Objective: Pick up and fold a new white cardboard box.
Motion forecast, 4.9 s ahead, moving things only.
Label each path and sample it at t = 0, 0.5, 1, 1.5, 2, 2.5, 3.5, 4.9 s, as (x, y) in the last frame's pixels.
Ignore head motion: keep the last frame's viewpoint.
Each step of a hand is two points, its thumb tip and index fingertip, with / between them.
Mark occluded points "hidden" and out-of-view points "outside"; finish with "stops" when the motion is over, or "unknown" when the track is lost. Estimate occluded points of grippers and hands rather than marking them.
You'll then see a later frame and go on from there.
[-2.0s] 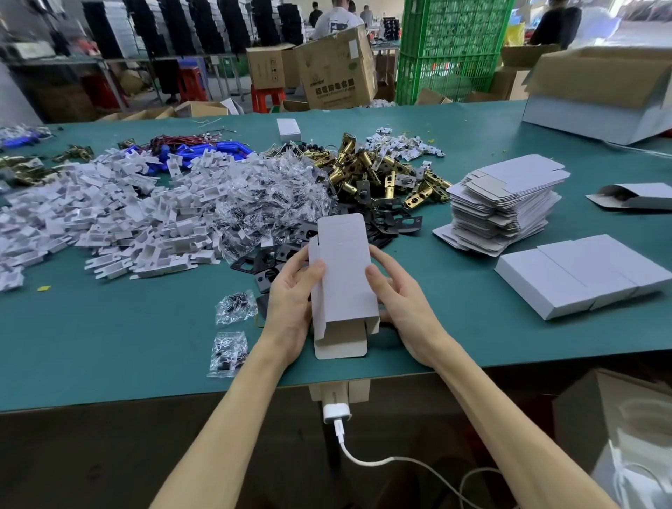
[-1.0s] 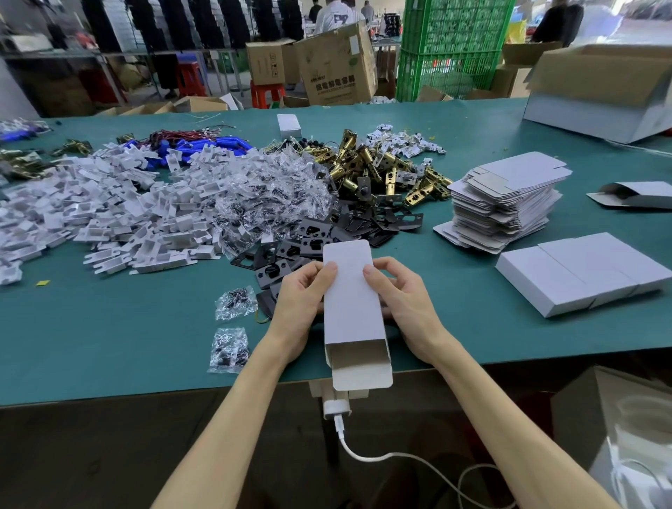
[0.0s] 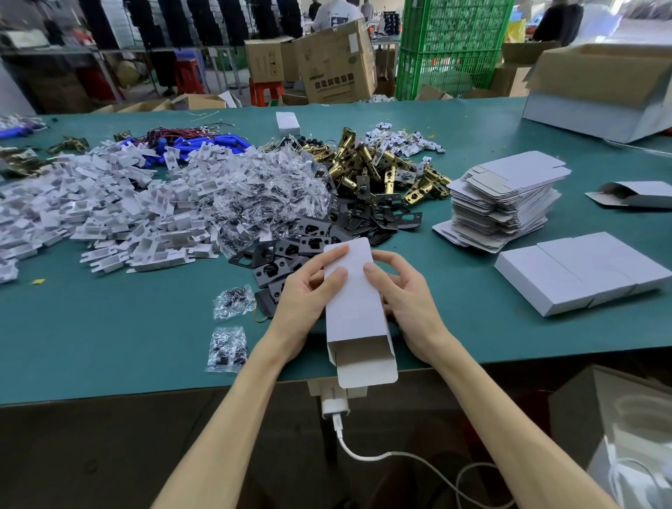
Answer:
small white cardboard box: (357, 307) (354, 310) (364, 313) (344, 264) (372, 254) (380, 258) (375, 254) (351, 272)
left hand: (344, 270)/(346, 248) (345, 273)/(344, 255) (356, 277)/(348, 264) (305, 248)/(303, 242) (341, 266)/(321, 235) (336, 252)/(332, 233) (317, 259)/(333, 254) (316, 263)/(330, 256)
right hand: (365, 266)/(363, 257) (363, 268)/(358, 257) (370, 262)/(362, 249) (356, 288)/(357, 271) (391, 274)/(411, 248) (389, 260)/(397, 252) (379, 270)/(395, 246) (337, 301)/(351, 249)

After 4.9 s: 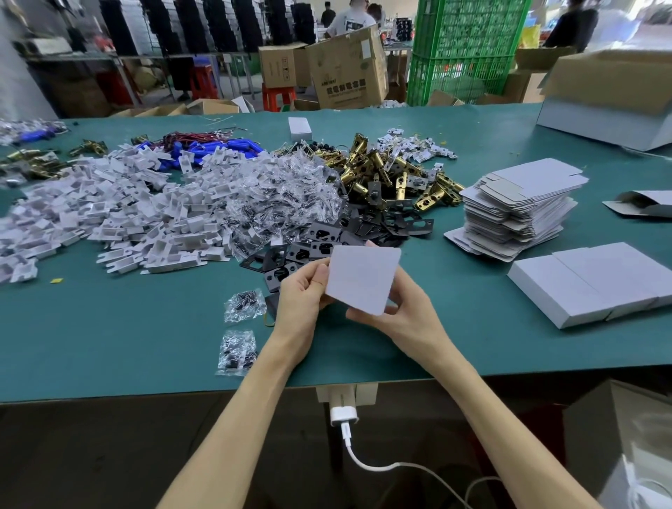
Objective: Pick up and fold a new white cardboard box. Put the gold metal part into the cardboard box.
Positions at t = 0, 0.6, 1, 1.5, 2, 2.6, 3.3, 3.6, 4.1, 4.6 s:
small white cardboard box: (361, 278) (358, 275) (379, 256) (359, 264) (358, 262) (348, 259) stops
gold metal latch: hidden hidden hidden hidden hidden hidden (358, 191) (402, 198) (406, 267) (405, 278)
left hand: (326, 269)/(341, 261) (346, 290)/(356, 281) (342, 265)/(364, 268) (340, 261)/(348, 268) (339, 261)/(350, 274) (327, 257)/(338, 272) (333, 257)/(341, 271) (341, 258)/(344, 269) stops
right hand: (347, 308)/(362, 256) (341, 311)/(361, 265) (358, 288)/(378, 270) (361, 281)/(363, 287) (403, 256)/(385, 268) (371, 197)/(377, 170) (365, 197)/(365, 200) (384, 195)/(378, 191) (390, 254)/(397, 265) (392, 272)/(396, 262)

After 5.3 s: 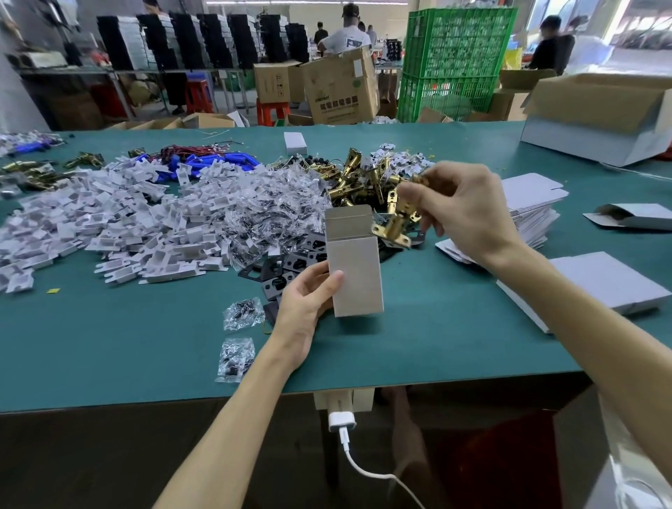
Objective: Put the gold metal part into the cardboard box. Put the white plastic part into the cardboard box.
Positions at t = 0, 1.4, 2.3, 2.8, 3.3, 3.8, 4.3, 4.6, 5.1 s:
small white cardboard box: (354, 270) (367, 287) (370, 297) (368, 275) (367, 274) (367, 274) (367, 283) stops
left hand: (342, 277)/(340, 267) (352, 289)/(352, 272) (356, 290)/(355, 287) (345, 293)/(345, 283) (337, 291)/(342, 277) (339, 287)/(338, 270) (352, 288)/(347, 282) stops
right hand: (399, 185)/(411, 198) (353, 241)/(371, 247) (321, 242)/(313, 237) (307, 269)/(299, 270) (306, 268)/(299, 267) (306, 267)/(306, 255) (215, 279)/(211, 260) (213, 276)/(212, 259) (221, 261)/(219, 251)

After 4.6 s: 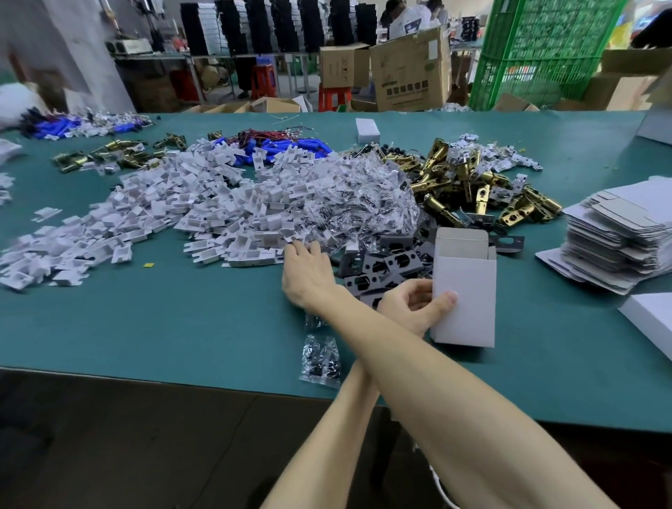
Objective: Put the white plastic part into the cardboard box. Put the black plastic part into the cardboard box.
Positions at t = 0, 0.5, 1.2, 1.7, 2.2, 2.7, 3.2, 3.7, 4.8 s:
small white cardboard box: (464, 294) (465, 293) (466, 295) (465, 296) (466, 310) (471, 283) (469, 284) (467, 283) (470, 297)
white plastic part: hidden (301, 242) (480, 247) hidden hidden hidden hidden hidden hidden
black plastic plate: hidden hidden hidden hidden hidden hidden hidden (365, 282) (467, 223)
left hand: (448, 295)/(439, 287) (448, 296)/(441, 289) (454, 299)/(442, 284) (454, 300)/(444, 286) (457, 299)/(445, 288) (441, 323)/(445, 302) (430, 320)/(437, 310) (425, 320)/(435, 310) (469, 316)/(453, 284)
right hand: (292, 266)/(291, 249) (306, 253)/(303, 242) (476, 241)/(490, 236) (481, 249)/(480, 239) (420, 248)/(423, 240) (387, 277)/(387, 276) (381, 280)/(386, 282) (377, 287)/(380, 283) (470, 228)/(473, 232)

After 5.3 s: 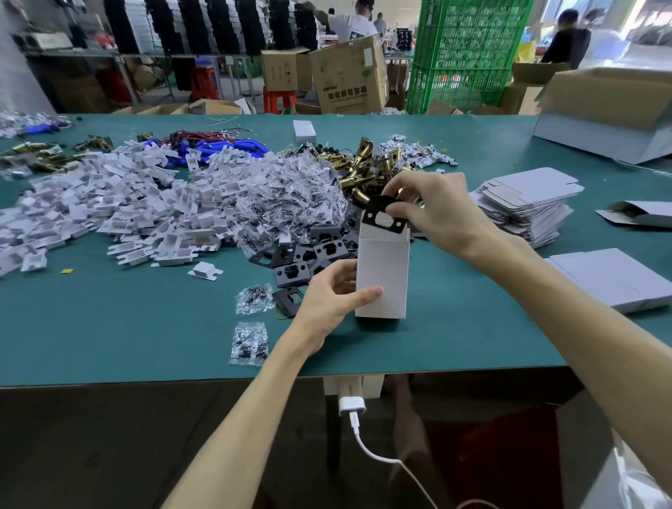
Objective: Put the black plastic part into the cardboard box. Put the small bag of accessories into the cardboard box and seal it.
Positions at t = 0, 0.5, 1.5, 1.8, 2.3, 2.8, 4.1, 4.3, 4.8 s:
black plastic plate: (384, 214) (373, 239) hidden hidden hidden hidden hidden hidden hidden
small clear bag of accessories: (254, 299) (254, 299) (254, 299) (254, 299) (242, 297) (335, 206) hidden hidden hidden
left hand: (379, 289)/(368, 265) (375, 278)/(368, 266) (374, 278)/(367, 269) (368, 285)/(363, 274) (371, 280)/(365, 269) (375, 279)/(368, 266) (374, 280)/(368, 268) (374, 279)/(368, 267) (371, 277)/(353, 238)
right hand: (388, 205)/(386, 197) (389, 228)/(377, 236) (341, 219)/(352, 216) (237, 292)/(240, 271) (245, 290)/(245, 283) (344, 197)/(342, 191) (371, 230)/(385, 240) (370, 241)/(395, 246) (390, 265)/(397, 237)

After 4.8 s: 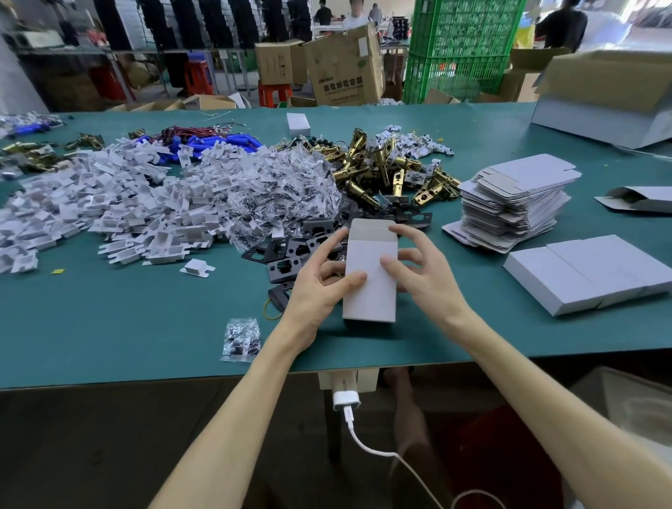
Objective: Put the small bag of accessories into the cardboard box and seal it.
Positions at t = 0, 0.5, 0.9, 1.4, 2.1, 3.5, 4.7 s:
small white cardboard box: (371, 276) (368, 304) (368, 306) (375, 319) (369, 318) (375, 321) (390, 309)
left hand: (363, 270)/(345, 231) (355, 268)/(359, 266) (356, 266)/(354, 240) (361, 269)/(366, 273) (350, 268)/(347, 276) (360, 271)/(355, 283) (359, 273)/(368, 268)
right hand: (383, 257)/(389, 228) (384, 268)/(376, 272) (383, 268)/(395, 253) (376, 274)/(376, 272) (365, 285)/(373, 261) (370, 281)/(376, 274) (391, 267)/(393, 266)

